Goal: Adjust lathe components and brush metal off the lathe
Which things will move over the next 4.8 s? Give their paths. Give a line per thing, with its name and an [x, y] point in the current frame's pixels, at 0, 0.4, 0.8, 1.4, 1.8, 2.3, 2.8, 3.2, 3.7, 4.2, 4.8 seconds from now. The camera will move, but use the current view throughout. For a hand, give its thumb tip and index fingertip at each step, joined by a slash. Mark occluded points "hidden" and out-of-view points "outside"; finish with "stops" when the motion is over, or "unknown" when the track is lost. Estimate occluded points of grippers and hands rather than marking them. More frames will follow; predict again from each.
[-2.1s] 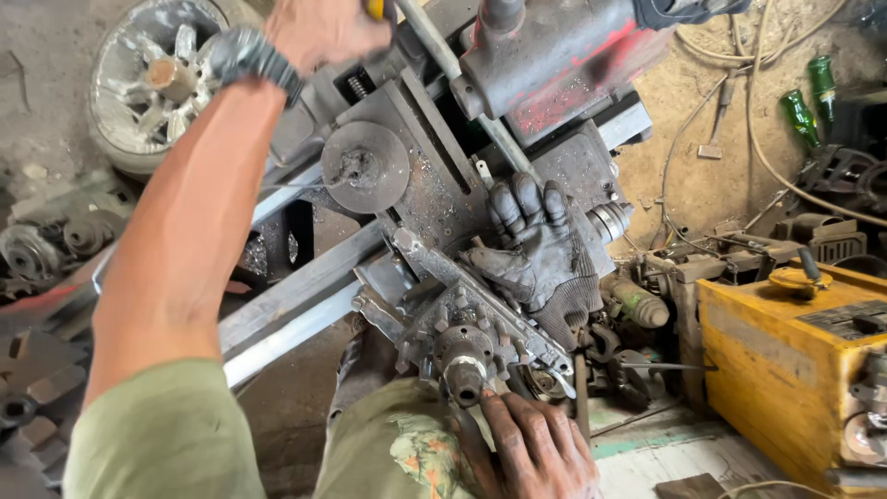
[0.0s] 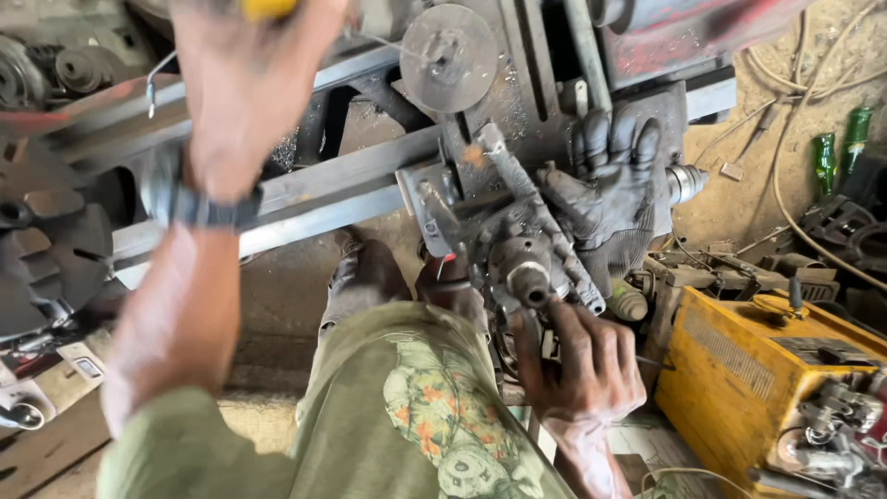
yellow-handled paintbrush: hidden [317, 271] [389, 342] [419, 443] [644, 421] [644, 203] [645, 185] stops
square tool post with cutters: [524, 256] [506, 263] [510, 268] [510, 268] [510, 268] [510, 268] [510, 268] [510, 268] [510, 268] [510, 268] [507, 254]
steel tool post locking lever: [546, 340] [572, 334] [575, 347] [575, 347] [575, 347] [575, 347] [575, 347] [579, 327] [484, 204] [473, 346] [473, 346]
right hand: [522, 322]/[555, 310] [527, 359]/[555, 346] [394, 378]/[400, 390] [403, 475]/[410, 465] [576, 437]/[596, 432] [636, 259]/[659, 248] [614, 324]/[627, 299] [586, 293]/[601, 285] [592, 337]/[599, 296] [608, 338]/[601, 315] [635, 257]/[613, 228]

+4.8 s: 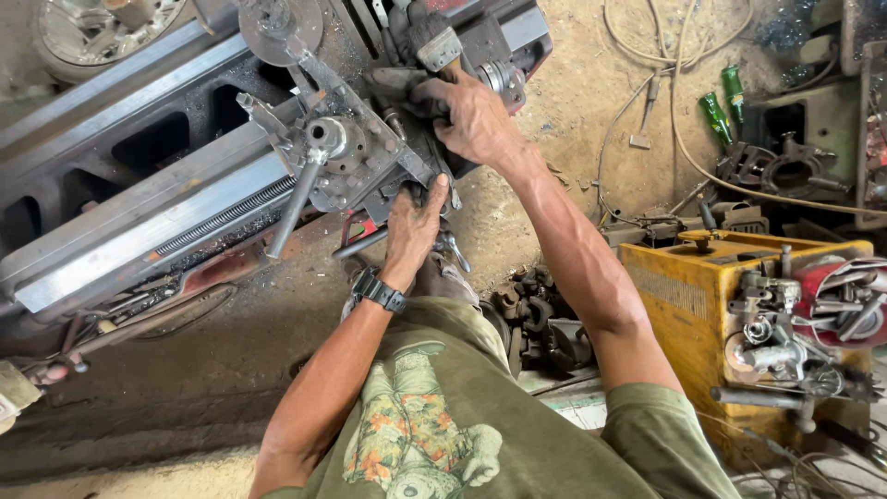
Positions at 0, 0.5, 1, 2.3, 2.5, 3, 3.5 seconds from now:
yellow-handled paintbrush: [446, 61] [446, 61] [446, 61] [442, 59] [451, 62] [471, 67] [471, 67]
dark grey work glove: [409, 80] [407, 62] [419, 68] [435, 87] [449, 85] [415, 85] [457, 91]
left hand: [446, 185]/[429, 206] [449, 179]/[437, 198] [450, 181]/[441, 189] [444, 181]/[431, 206] [444, 181]/[439, 186] [447, 183]/[436, 173] [443, 192]/[439, 191]
right hand: [453, 131]/[420, 103] [419, 130]/[389, 109] [435, 109]/[428, 93] [448, 116]/[439, 87] [465, 103]/[466, 64] [434, 131]/[414, 131] [412, 124]/[412, 110]

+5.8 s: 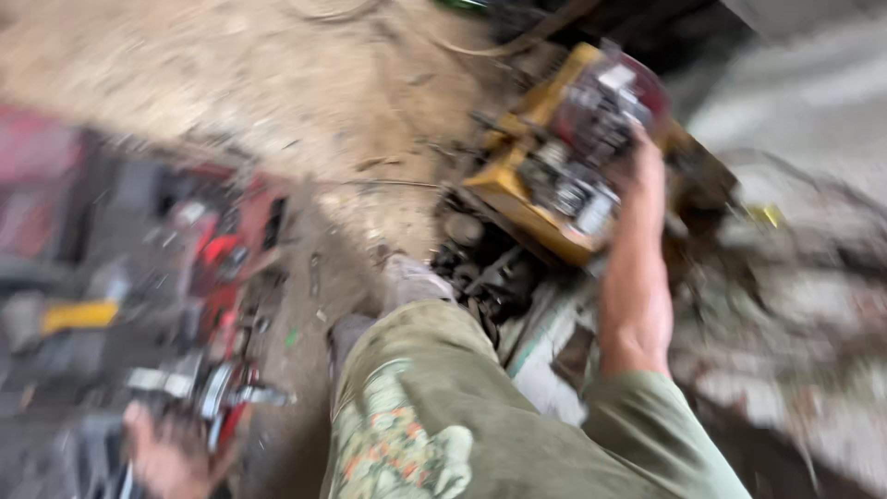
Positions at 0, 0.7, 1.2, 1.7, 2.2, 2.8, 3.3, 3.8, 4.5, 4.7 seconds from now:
small pointed metal tool: hidden [262, 489] outside outside outside outside hidden hidden outside outside
left hand: [136, 415]/[197, 395] [275, 497]/[277, 456] outside outside outside outside outside outside outside outside
right hand: [595, 158]/[618, 112] [237, 478]/[243, 476] outside outside outside outside outside outside outside outside

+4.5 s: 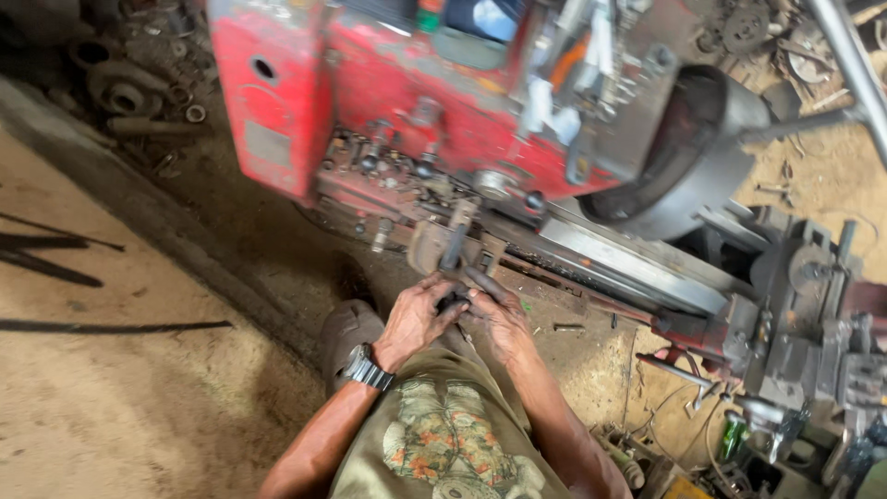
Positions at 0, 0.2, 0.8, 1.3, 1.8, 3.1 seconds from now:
small pointed metal tool: [455, 295] [502, 325] [588, 348] [655, 366] [687, 370] [779, 342]
left hand: [469, 314]/[466, 299] [511, 334]/[496, 324] [530, 252]/[517, 254] [671, 386]/[647, 370] [699, 394]/[679, 381] [794, 366]/[763, 343]
right hand: [468, 298]/[469, 278] [529, 333]/[519, 317] [665, 421]/[645, 414] [658, 466]/[659, 458] [728, 452]/[720, 448] [754, 441]/[743, 434]

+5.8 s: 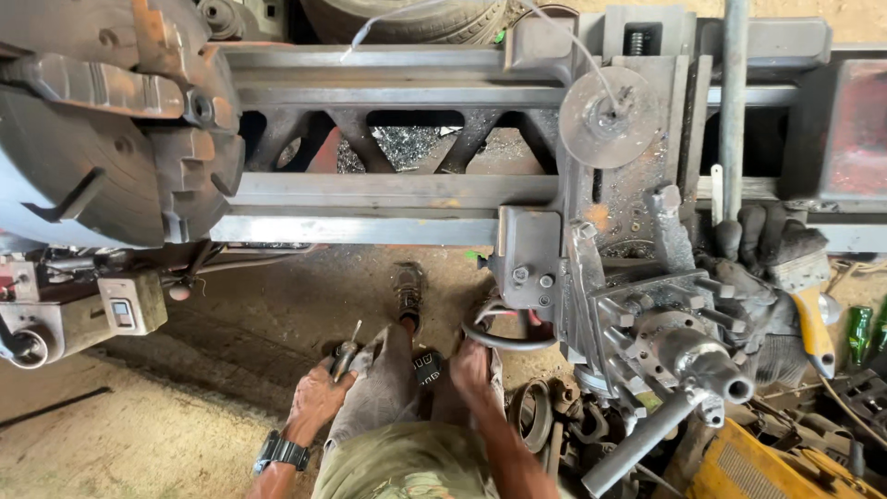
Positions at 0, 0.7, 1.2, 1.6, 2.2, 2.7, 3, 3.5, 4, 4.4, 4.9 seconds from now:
yellow-handled paintbrush: [807, 294] [807, 294] [807, 294] [807, 294] [807, 294] [807, 294] [689, 252] [757, 225] hidden hidden hidden
dark grey work glove: [765, 294] [765, 294] [765, 294] [765, 294] [765, 294] [765, 294] [637, 246] [712, 254] [780, 442] outside outside
long thin silver wrench: [717, 194] [717, 194] [717, 194] [717, 194] [717, 194] [717, 194] [717, 194] [717, 194] [717, 194] [689, 338] outside
red-spoked carriage handwheel: [509, 326] [489, 327] [479, 325] [462, 322] [461, 334] stops
small pointed metal tool: [345, 355] [334, 346] [330, 344] [328, 347] [332, 337] [413, 303] [421, 341] [432, 397] hidden hidden hidden
left hand: [355, 381]/[334, 372] [344, 370]/[330, 364] [338, 371]/[319, 361] [336, 373]/[322, 370] [338, 361]/[322, 363] [422, 331]/[408, 327] [492, 345]/[480, 311] [450, 407]/[441, 402] outside/[660, 449] [754, 440]/[725, 463] outside
right hand: [473, 352]/[471, 343] [524, 357]/[526, 362] [502, 361]/[501, 368] [497, 359]/[496, 338] [480, 395]/[485, 397] [686, 471]/[706, 462] [664, 365]/[700, 355] [827, 403]/[823, 398] outside outside outside

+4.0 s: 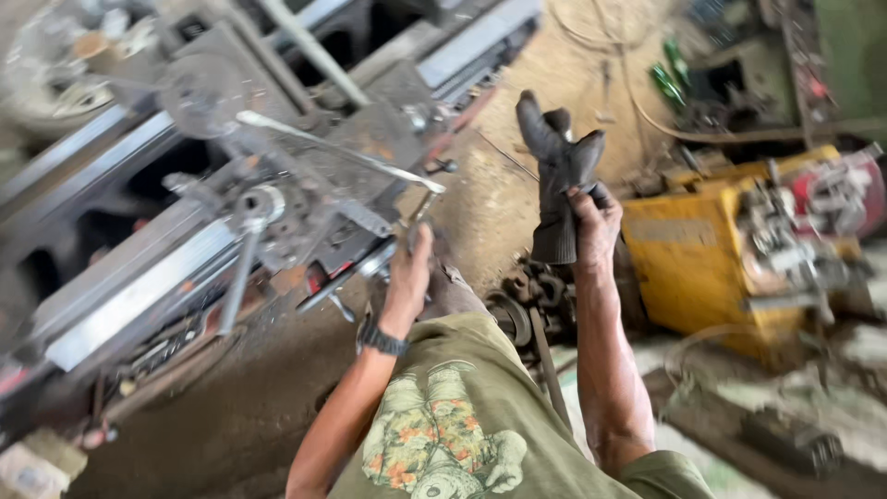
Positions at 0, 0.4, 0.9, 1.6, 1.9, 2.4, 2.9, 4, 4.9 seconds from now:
yellow-handled paintbrush: hidden hidden hidden hidden hidden [853, 139] [437, 147] [345, 169] [345, 169]
dark grey work glove: [557, 173] [656, 250] [727, 224] [812, 302] outside hidden hidden hidden hidden
long thin silver wrench: [341, 151] [354, 150] [720, 107] [884, 195] [867, 171] hidden hidden hidden hidden
steel tool post locking lever: [240, 281] [240, 281] [240, 281] [240, 281] [240, 281] [240, 281] [240, 281] [240, 281] [246, 317]
long steel pipe: [313, 51] [313, 51] [313, 51] [313, 51] [313, 51] [313, 51] [313, 51] [293, 64] outside
left hand: [435, 219]/[421, 233] [434, 174]/[441, 203] [680, 196]/[672, 214] [825, 243]/[802, 237] [737, 224]/[722, 221] [579, 222]/[560, 222] [496, 276]/[482, 269] [457, 239]/[439, 238] [310, 241]/[273, 271]
right hand: [571, 198]/[570, 202] [618, 273]/[617, 276] [679, 242]/[674, 251] [753, 324]/[742, 332] [857, 248]/[857, 255] [819, 159]/[835, 159] [464, 164]/[462, 143] [300, 81]/[314, 73] [398, 158]/[364, 183]

